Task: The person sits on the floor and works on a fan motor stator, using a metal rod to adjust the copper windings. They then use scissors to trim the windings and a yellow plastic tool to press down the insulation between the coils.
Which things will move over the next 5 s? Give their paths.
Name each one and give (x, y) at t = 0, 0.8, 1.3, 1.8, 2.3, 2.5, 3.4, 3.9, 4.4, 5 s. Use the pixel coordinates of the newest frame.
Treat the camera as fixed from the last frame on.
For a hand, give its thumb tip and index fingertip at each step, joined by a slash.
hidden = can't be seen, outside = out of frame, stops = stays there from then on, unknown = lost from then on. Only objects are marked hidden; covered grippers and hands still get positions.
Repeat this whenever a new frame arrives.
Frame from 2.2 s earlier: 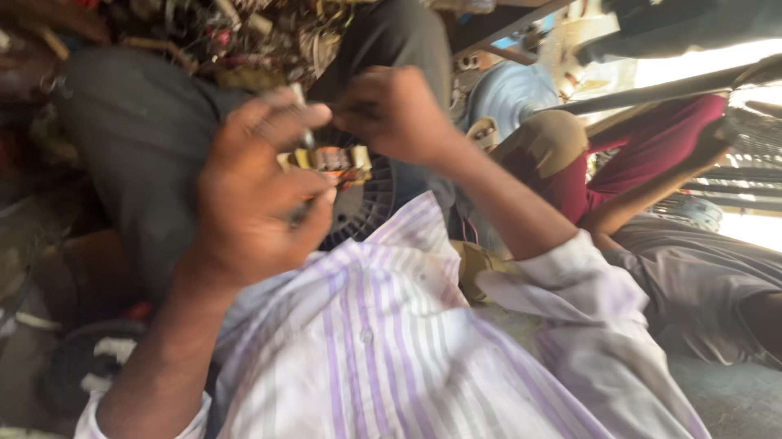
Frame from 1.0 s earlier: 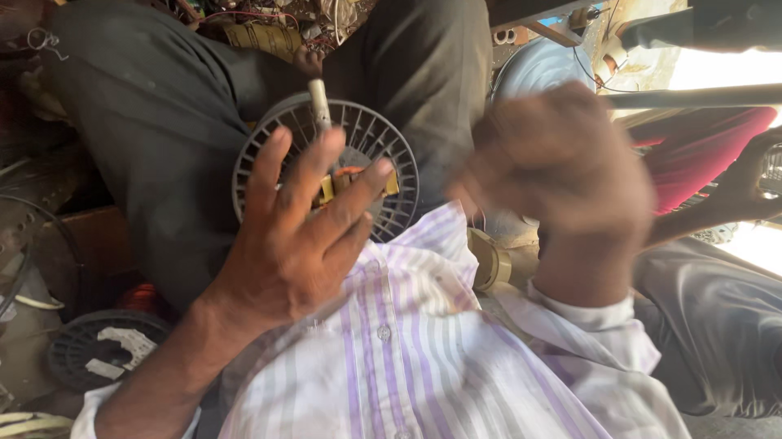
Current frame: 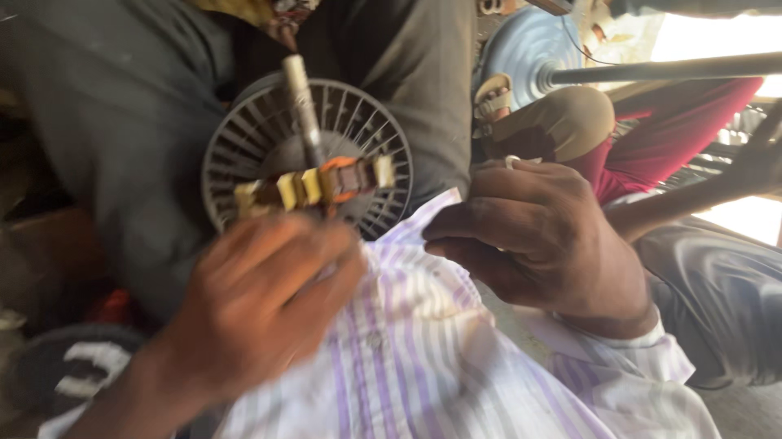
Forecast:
fan motor stator with metal shaft: (318, 188) (318, 188) (367, 226) (357, 195) (354, 208) (347, 218) (365, 221) (350, 218) (357, 199) (341, 220)
thin copper wire: hidden (374, 61) hidden hidden hidden (373, 90) hidden hidden hidden hidden
left hand: (355, 277)/(360, 261) (340, 132)/(305, 116) (394, 276)/(391, 265) (382, 238)/(392, 215) (375, 243)/(358, 241) (389, 148)/(351, 128) (359, 210)/(356, 197) (368, 163)/(351, 137) (391, 248)/(388, 231) (367, 157)/(346, 134)
right hand: (439, 254)/(445, 235) (408, 10)/(433, 1) (392, 143)/(395, 128) (568, 291)/(576, 274) (384, 60)/(399, 46) (389, 58)/(400, 48) (433, 276)/(414, 267) (377, 163)/(394, 156) (468, 159)/(484, 144) (374, 192)/(389, 183)

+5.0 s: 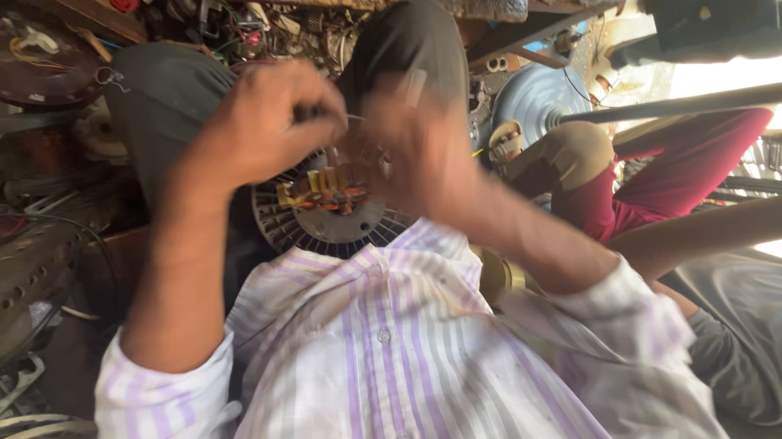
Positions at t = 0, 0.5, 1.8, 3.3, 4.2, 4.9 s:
fan motor stator with metal shaft: (330, 188) (342, 178) (337, 189) (356, 150) (352, 184) (342, 191)
left hand: (344, 134)/(328, 121) (337, 146)/(322, 138) (357, 125)/(341, 117) (372, 184)/(373, 171) (365, 135)/(347, 127) (357, 153)/(348, 138)
right hand: (353, 162)/(361, 151) (346, 96)/(350, 88) (363, 110)/(364, 97) (434, 185)/(422, 182) (358, 106)/(361, 96) (367, 171)/(367, 161)

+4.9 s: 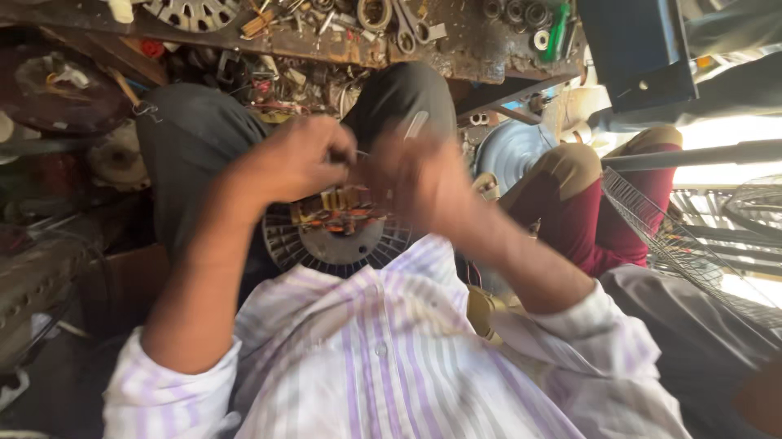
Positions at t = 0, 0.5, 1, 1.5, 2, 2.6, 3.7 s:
fan motor stator with metal shaft: (340, 207) (349, 197) (350, 196) (349, 192) (345, 206) (342, 210) (339, 209)
left hand: (354, 173)/(347, 160) (376, 208)/(371, 175) (365, 216)/(362, 205) (354, 194)/(343, 160) (338, 167)/(340, 157) (340, 175)/(341, 162) (355, 164)/(350, 142)
right hand: (364, 189)/(364, 180) (458, 151)/(475, 140) (366, 141)/(376, 134) (402, 248)/(395, 238) (369, 255)/(369, 247) (371, 240)/(381, 242) (363, 154)/(366, 145)

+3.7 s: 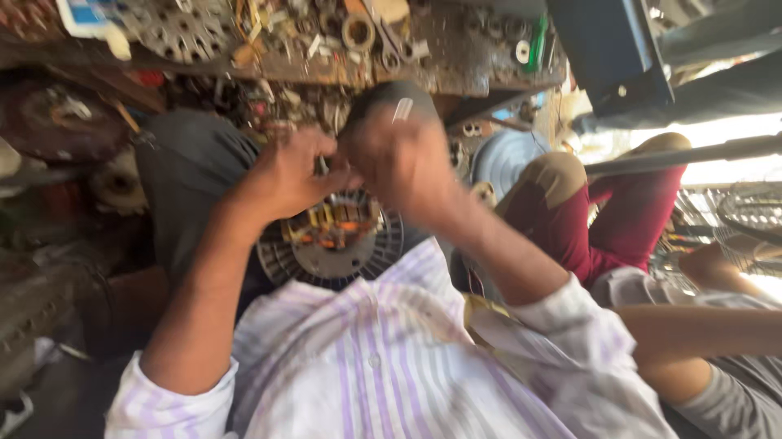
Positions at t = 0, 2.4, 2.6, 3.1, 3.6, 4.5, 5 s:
fan motor stator with metal shaft: (332, 222) (305, 205) (305, 205) (334, 204) stops
left hand: (343, 178)/(337, 158) (358, 294)/(357, 281) (375, 316)/(374, 301) (353, 220)/(348, 215) (360, 217)/(352, 214) (362, 221)/(353, 217) (356, 223)/(347, 221)
right hand: (349, 168)/(351, 159) (456, 251)/(453, 255) (393, 259)/(380, 265) (399, 238)/(396, 236) (383, 309)/(377, 212) (396, 299)/(396, 208) (430, 302)/(427, 177)

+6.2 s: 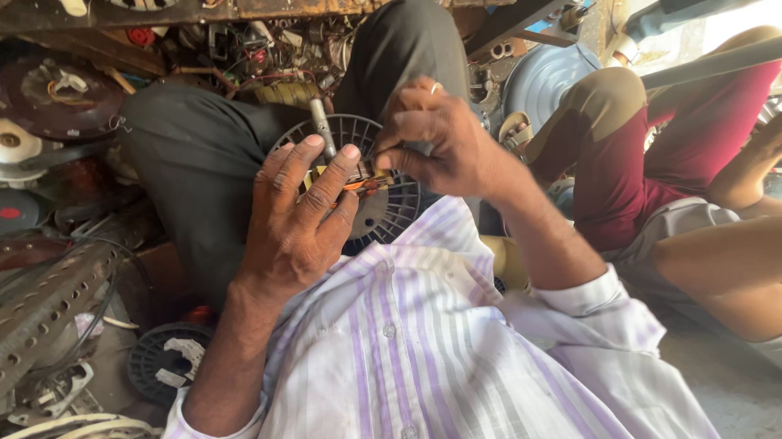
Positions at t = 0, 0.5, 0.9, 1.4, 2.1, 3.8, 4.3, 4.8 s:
fan motor stator with metal shaft: (342, 180) (343, 173) (337, 172) (367, 194) (371, 196) (356, 210) (355, 194) (360, 194)
metal scissors: hidden hidden outside outside outside hidden (453, 187) (438, 194)
left hand: (355, 200)/(347, 198) (333, 206)/(323, 187) (326, 191)/(295, 144) (338, 188)/(338, 149) (350, 204)/(352, 199) (376, 222)/(396, 187) (392, 205)/(407, 184) (404, 206)/(411, 198)
right hand: (374, 169)/(381, 153) (356, 153)/(357, 138) (370, 195)/(367, 145) (376, 230)/(385, 188) (367, 228)/(377, 186) unknown

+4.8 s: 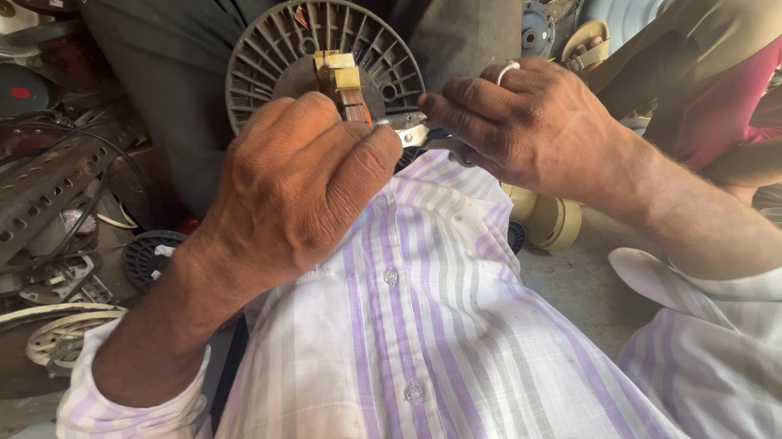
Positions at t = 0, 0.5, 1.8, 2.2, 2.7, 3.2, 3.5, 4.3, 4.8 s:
fan motor stator with metal shaft: (348, 116) (341, 124) (352, 114) (355, 128) (352, 125) (356, 134) (357, 141) (352, 140) (343, 132)
metal scissors: (422, 132) (401, 143) (427, 152) (470, 87) (489, 134) (443, 120) (426, 114) (481, 25) (464, 151)
left hand: (384, 141)/(391, 131) (344, 146)/(342, 146) (365, 151)/(363, 135) (381, 199)/(326, 38) (372, 191)/(323, 51) (362, 101)/(378, 67) (368, 86)/(358, 87) (373, 198)/(337, 38) (367, 201)/(338, 76)
right hand: (454, 148)/(429, 102) (471, 152)/(432, 111) (482, 143)/(442, 107) (490, 145)/(509, 70) (491, 187)/(503, 115) (479, 157)/(462, 103) (464, 156)/(436, 99) (479, 107)/(515, 24) (486, 162)/(493, 107)

